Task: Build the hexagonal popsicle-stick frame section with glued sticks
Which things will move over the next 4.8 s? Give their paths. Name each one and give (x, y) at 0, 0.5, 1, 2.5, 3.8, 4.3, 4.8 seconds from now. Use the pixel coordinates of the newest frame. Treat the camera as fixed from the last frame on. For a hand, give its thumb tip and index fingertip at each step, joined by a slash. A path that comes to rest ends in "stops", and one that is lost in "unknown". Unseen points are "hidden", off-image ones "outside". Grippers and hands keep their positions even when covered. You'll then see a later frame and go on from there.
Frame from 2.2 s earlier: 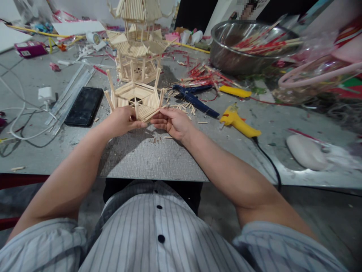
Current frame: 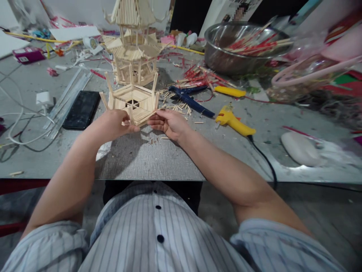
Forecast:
blue ratchet cutter: (187, 98) (187, 98) (187, 98) (232, 46) hidden (187, 92) (176, 103)
thin wooden stick: (148, 117) (163, 107) (167, 99) (175, 108) (176, 106) (166, 94) (169, 96)
left hand: (136, 129)/(127, 125) (156, 110)/(157, 111) (160, 103)/(163, 106) (172, 113)/(171, 117) (173, 112)/(171, 115) (165, 100)/(161, 107) (170, 101)/(161, 110)
right hand: (155, 111)/(153, 114) (155, 108)/(158, 113) (158, 112)/(155, 110) (211, 82)/(211, 90) unknown

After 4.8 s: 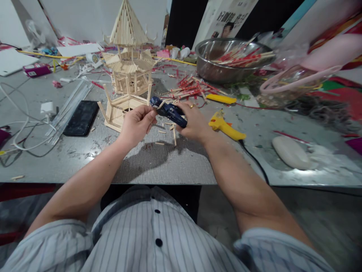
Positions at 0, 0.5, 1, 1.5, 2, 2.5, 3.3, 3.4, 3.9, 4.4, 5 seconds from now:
left hand: (160, 110)/(153, 118) (160, 111)/(152, 119) (158, 112)/(151, 120) (157, 112)/(147, 119) (151, 113)/(147, 118) (151, 113)/(146, 117) (154, 111)/(150, 120) (156, 110)/(148, 121) (159, 110)/(150, 122) (161, 111)/(153, 120) (158, 108)/(153, 118)
right hand: (176, 127)/(169, 106) (176, 127)/(168, 110) (176, 127)/(168, 112) (176, 128)/(169, 117) (175, 128)/(167, 117) (173, 128)/(168, 121) (171, 129)/(164, 114) (172, 129)/(163, 114) (172, 129)/(165, 116) (172, 129)/(165, 117) (172, 128)/(168, 123)

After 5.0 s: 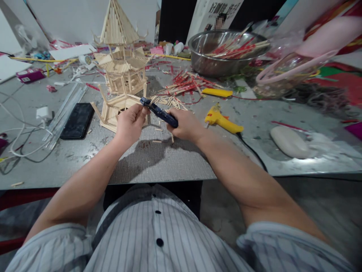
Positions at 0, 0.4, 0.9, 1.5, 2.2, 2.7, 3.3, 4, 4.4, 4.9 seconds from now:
blue ratchet cutter: (159, 113) (159, 112) (161, 109) (170, 107) (166, 103) (166, 103) (166, 103) (174, 90) (182, 82) (203, 80)
thin wooden stick: (151, 103) (151, 102) (150, 100) (158, 110) (159, 119) (160, 119) (161, 117) (160, 112) stops
left hand: (152, 107)/(148, 117) (149, 107)/(147, 116) (149, 103)/(148, 116) (152, 117)/(153, 122) (155, 121)/(156, 130) (156, 121)/(156, 130) (157, 122)/(156, 129) (154, 119)/(153, 124) (155, 118)/(155, 119) (154, 117)/(154, 116)
right hand: (168, 126)/(164, 121) (167, 126)/(163, 119) (166, 123)/(159, 103) (166, 115)/(182, 103) (158, 119)/(157, 118) (158, 120)/(162, 121) (162, 116)/(157, 108) (177, 107)/(180, 101) (176, 102)/(183, 105) (180, 109)/(184, 112)

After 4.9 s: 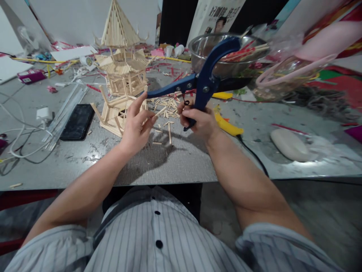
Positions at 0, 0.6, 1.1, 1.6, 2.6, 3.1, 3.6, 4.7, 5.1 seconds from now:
blue ratchet cutter: (204, 83) (200, 87) (207, 85) (170, 106) (164, 115) (163, 115) (161, 116) (164, 108) (167, 106)
thin wooden stick: (161, 112) (162, 113) (160, 111) (153, 107) (156, 112) (157, 112) (154, 112) stops
left hand: (155, 119)/(154, 118) (157, 119)/(158, 122) (155, 117)/(156, 122) (147, 113)/(149, 118) (153, 115)/(147, 127) (152, 115)/(146, 128) (151, 114)/(148, 127) (148, 113)/(149, 120) (150, 114)/(151, 120)
right hand: (180, 111)/(184, 114) (181, 120)/(177, 106) (181, 115)/(173, 111) (175, 121)/(171, 101) (169, 126)/(165, 111) (170, 127)/(164, 114) (168, 128)/(165, 119) (170, 120)/(171, 110) (165, 118)/(176, 104)

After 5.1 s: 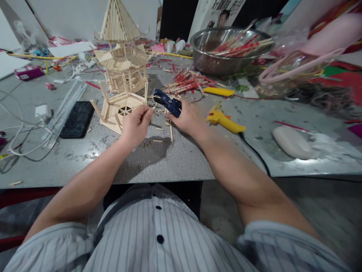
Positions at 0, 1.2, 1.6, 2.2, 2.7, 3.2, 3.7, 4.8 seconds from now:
thin wooden stick: (153, 108) (166, 139) (168, 141) (169, 142) (160, 128) (158, 130) (157, 125) (145, 112)
short cut wooden stick piece: hidden hidden hidden (175, 111) (174, 117) (176, 118) (168, 117) (156, 111)
left hand: (151, 111)/(151, 118) (160, 140)/(161, 143) (164, 142)/(164, 145) (163, 141)/(162, 145) (159, 132)/(160, 129) (158, 133)/(157, 134) (157, 127)/(158, 126) (153, 112)/(152, 118)
right hand: (166, 115)/(177, 101) (173, 118)/(171, 121) (170, 118)/(167, 120) (172, 108)/(173, 105) (172, 110)/(170, 109) (180, 119)/(173, 120) (169, 119)/(168, 119) (168, 115)/(165, 114)

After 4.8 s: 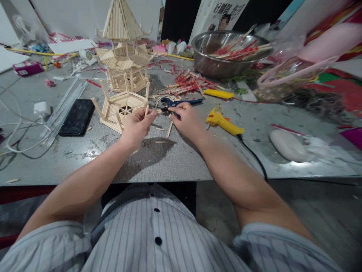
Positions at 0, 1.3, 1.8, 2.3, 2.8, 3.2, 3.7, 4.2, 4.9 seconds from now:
yellow hot glue gun: (223, 122) (223, 122) (218, 118) (255, 86) (207, 112) stops
thin wooden stick: (147, 111) (157, 124) (154, 120) stops
short cut wooden stick piece: (157, 111) (164, 123) (161, 119) (162, 118) stops
left hand: (155, 111)/(153, 118) (161, 126)/(159, 130) (160, 120)/(155, 128) (161, 121)/(156, 128) (160, 120)/(158, 127) (161, 120)/(159, 125) stops
right hand: (169, 115)/(166, 114) (162, 125)/(165, 128) (222, 128)/(220, 121) (234, 95)/(231, 90) (198, 124)/(195, 123) (196, 122)/(196, 123) stops

